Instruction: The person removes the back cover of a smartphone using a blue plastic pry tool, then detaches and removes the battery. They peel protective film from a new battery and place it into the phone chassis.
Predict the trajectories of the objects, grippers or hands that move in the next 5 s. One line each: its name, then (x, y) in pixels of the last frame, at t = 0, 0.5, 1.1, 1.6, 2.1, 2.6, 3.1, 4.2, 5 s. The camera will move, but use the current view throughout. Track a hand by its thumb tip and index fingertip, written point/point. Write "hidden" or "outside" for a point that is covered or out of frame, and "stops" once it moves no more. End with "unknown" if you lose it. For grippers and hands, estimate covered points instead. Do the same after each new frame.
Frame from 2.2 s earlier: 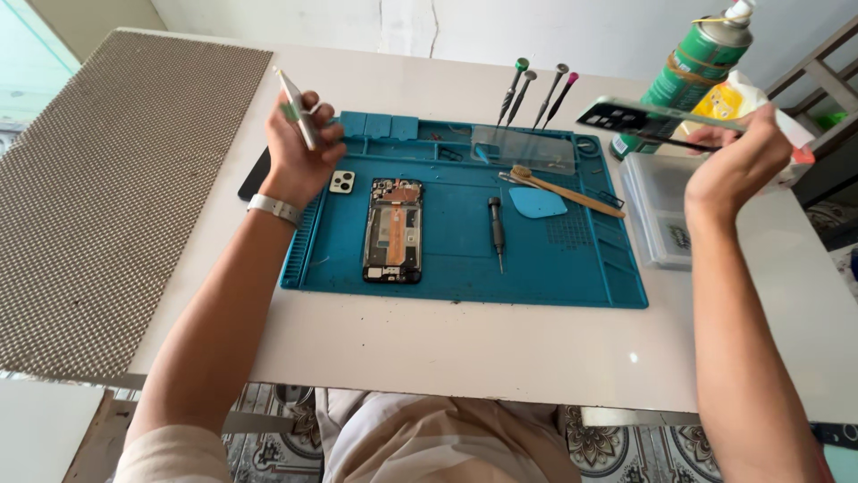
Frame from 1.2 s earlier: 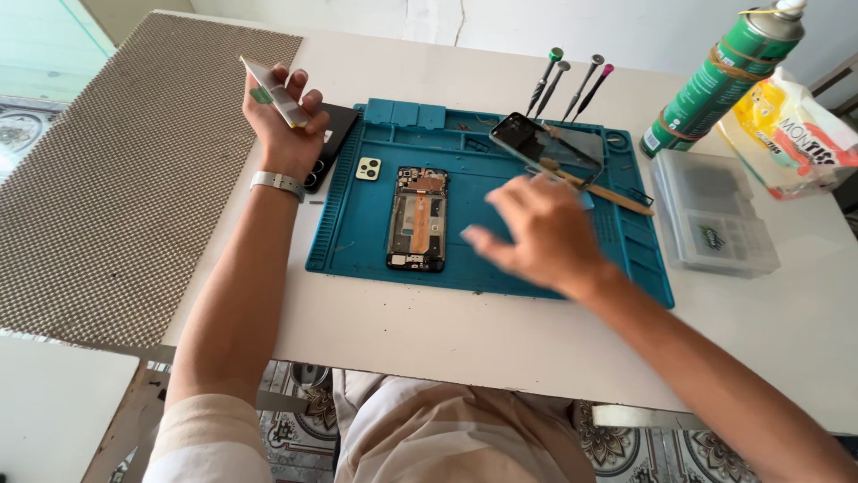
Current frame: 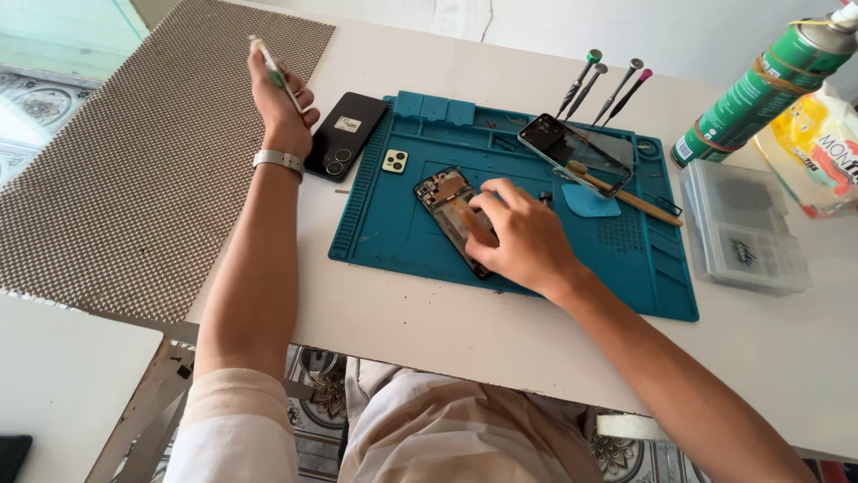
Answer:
white phone battery with yellow edges: (277, 76) (339, 113) (333, 110) (334, 111) (338, 96) (438, 129) (467, 182) (463, 176) (388, 91)
hollow phone back frame: (575, 154) (575, 154) (623, 149) (675, 115) (610, 133) (602, 155) (597, 163) (670, 130) (620, 166)
open phone chassis: (459, 220) (496, 225) stops
left hand: (249, 48)/(284, 71) (365, 145)/(316, 114) (363, 139)/(312, 118) (361, 139)/(313, 114) (363, 119)/(305, 82) (450, 153)/(425, 124) (476, 220)/(465, 169) (469, 209)/(466, 158) (410, 81)/(399, 102)
right hand: (470, 239)/(476, 206) (588, 180)/(612, 148) (647, 177)/(659, 165) (716, 130)/(713, 134) (627, 173)/(641, 152) (613, 210)/(623, 160) (552, 212)/(562, 184) (693, 141)/(690, 131) (600, 184)/(594, 170)

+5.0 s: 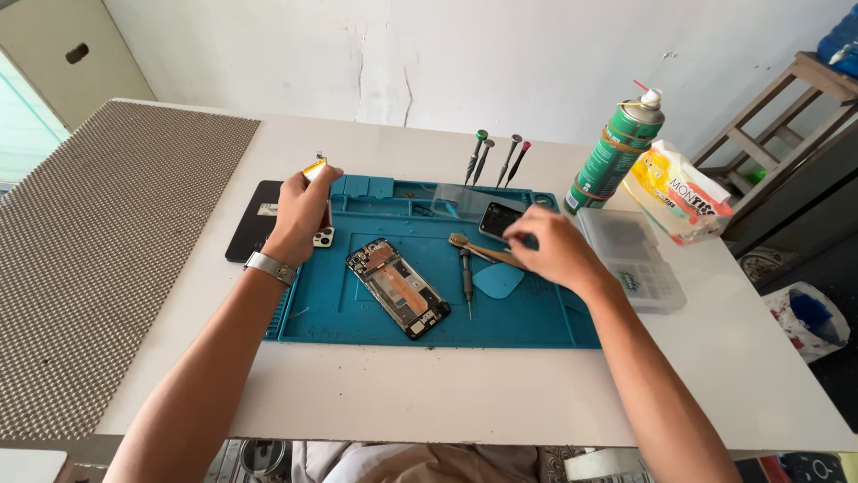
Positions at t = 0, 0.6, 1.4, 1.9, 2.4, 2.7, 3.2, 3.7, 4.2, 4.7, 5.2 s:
white phone battery with yellow edges: (316, 180) (405, 201) (421, 227) (387, 275) (389, 282) (402, 287) (427, 277) (431, 284) stops
left hand: (336, 170)/(328, 188) (406, 201)/(410, 188) (391, 216)/(415, 210) (346, 199)/(417, 263) (356, 198)/(407, 275) (405, 239)/(431, 263) (446, 264)/(448, 259) (449, 266)/(448, 260) (447, 275)/(444, 255) stops
right hand: (513, 241)/(506, 230) (519, 262)/(529, 251) (467, 253)/(474, 251) (455, 265)/(463, 265) (457, 264)/(463, 262) (459, 257)/(465, 253) (458, 253)/(466, 259) (453, 256)/(463, 267) stops

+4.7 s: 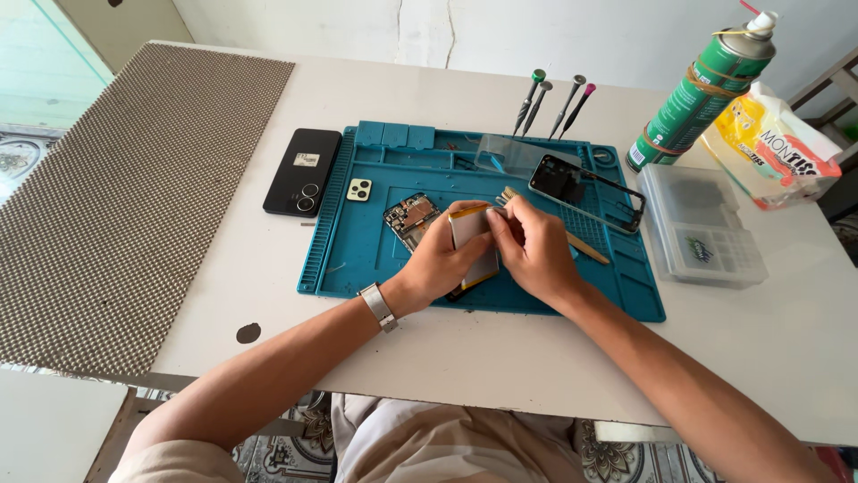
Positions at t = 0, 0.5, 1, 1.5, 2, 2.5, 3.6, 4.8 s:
white phone battery with yellow edges: (473, 246) (475, 246) (469, 240) (469, 245) (465, 238) (437, 223) (429, 229) (433, 231)
left hand: (488, 236)/(492, 209) (490, 236)/(490, 211) (480, 226)/(489, 205) (422, 181)/(495, 198) (420, 178)/(489, 192) (393, 169)/(473, 171) (398, 191)/(434, 204) (402, 192)/(433, 199)
right hand: (490, 215)/(506, 232) (495, 210)/(504, 228) (497, 214)/(508, 231) (499, 223)/(509, 237) (498, 226)/(512, 245) (479, 254)/(497, 270) (467, 246)/(480, 262) (449, 262)/(453, 264)

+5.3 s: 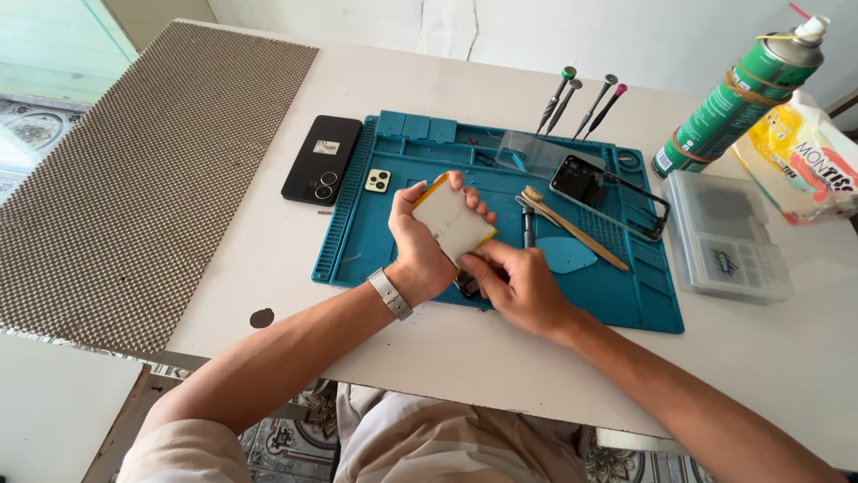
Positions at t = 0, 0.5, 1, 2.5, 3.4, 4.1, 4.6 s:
white phone battery with yellow edges: (453, 220) (454, 224) (489, 252) (482, 258) (482, 259) (482, 259) (486, 211)
left hand: (423, 183)/(453, 194) (423, 179)/(458, 192) (469, 206)/(504, 220) (464, 193)/(509, 230) (463, 182)/(505, 228) (461, 183)/(503, 228) (468, 180)/(467, 193)
right hand: (466, 265)/(473, 278) (467, 268)/(472, 275) (508, 228)/(515, 243) (489, 240)/(489, 249) (482, 246)/(485, 252) (487, 241)/(492, 247) (542, 203)/(539, 225)

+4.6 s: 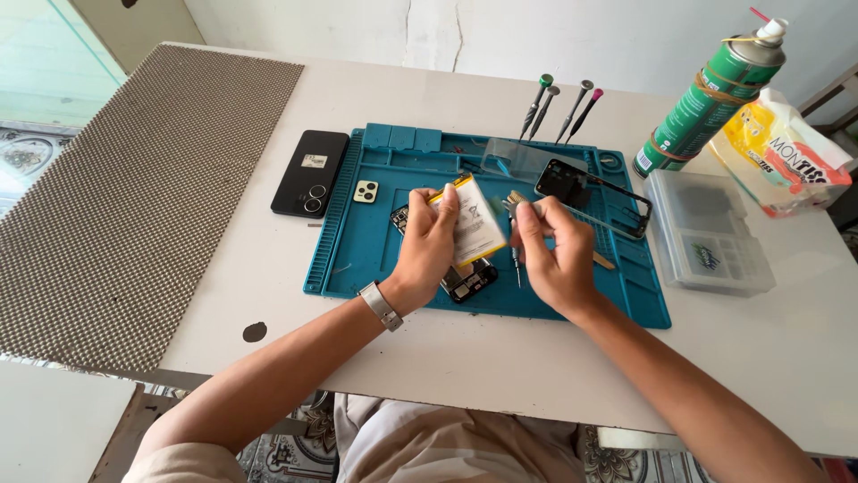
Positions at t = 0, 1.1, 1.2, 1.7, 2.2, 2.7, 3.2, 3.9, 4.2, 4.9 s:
left hand: (450, 191)/(450, 203) (454, 187)/(462, 196) (447, 184)/(461, 195) (477, 204)/(473, 202) (475, 203)/(471, 200) (474, 197)/(469, 200) (469, 196)/(468, 200) (464, 197)/(466, 201) (446, 186)/(466, 195) (442, 186)/(466, 181)
right hand: (522, 210)/(521, 231) (505, 217)/(507, 231) (502, 220)/(505, 232) (492, 244)/(495, 244) (492, 239)/(495, 239) (499, 231)/(517, 253) (495, 239)/(512, 258) (491, 251)/(510, 267) (483, 253)/(488, 254) (486, 246)/(487, 245)

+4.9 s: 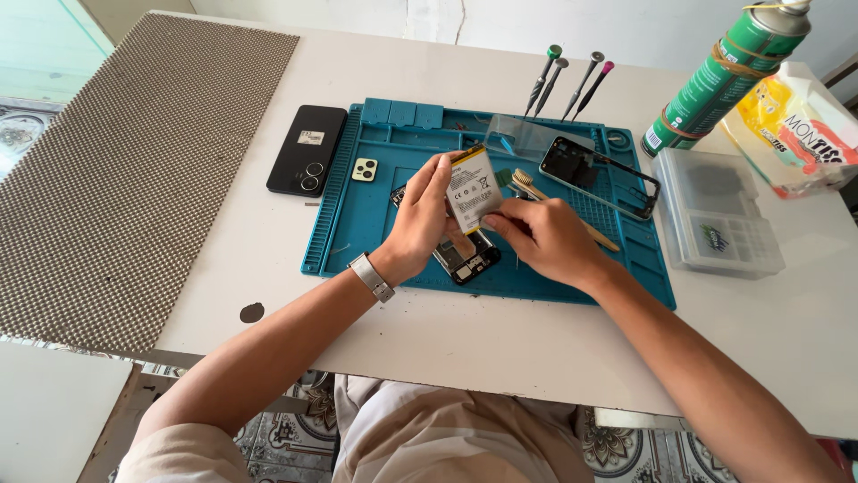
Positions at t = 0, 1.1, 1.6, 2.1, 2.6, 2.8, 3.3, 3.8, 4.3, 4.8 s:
white phone battery with yellow edges: (472, 189) (480, 193) (495, 190) (508, 200) (512, 208) stops
left hand: (444, 161)/(469, 156) (448, 161)/(477, 159) (458, 168)/(497, 181) (504, 233)/(517, 193) (511, 246)/(523, 211) (512, 249)/(522, 216) (512, 249)/(520, 220) (511, 248)/(519, 216) (513, 253)/(506, 177) (512, 251)/(513, 180)
right hand: (488, 225)/(489, 224) (484, 228)/(485, 227) (490, 217)/(502, 232) (511, 188)/(520, 198) (510, 192)/(520, 203) (507, 203)/(519, 211) (506, 204)/(513, 210) (504, 210)/(513, 213) (499, 230)/(508, 230) (496, 232)/(505, 233)

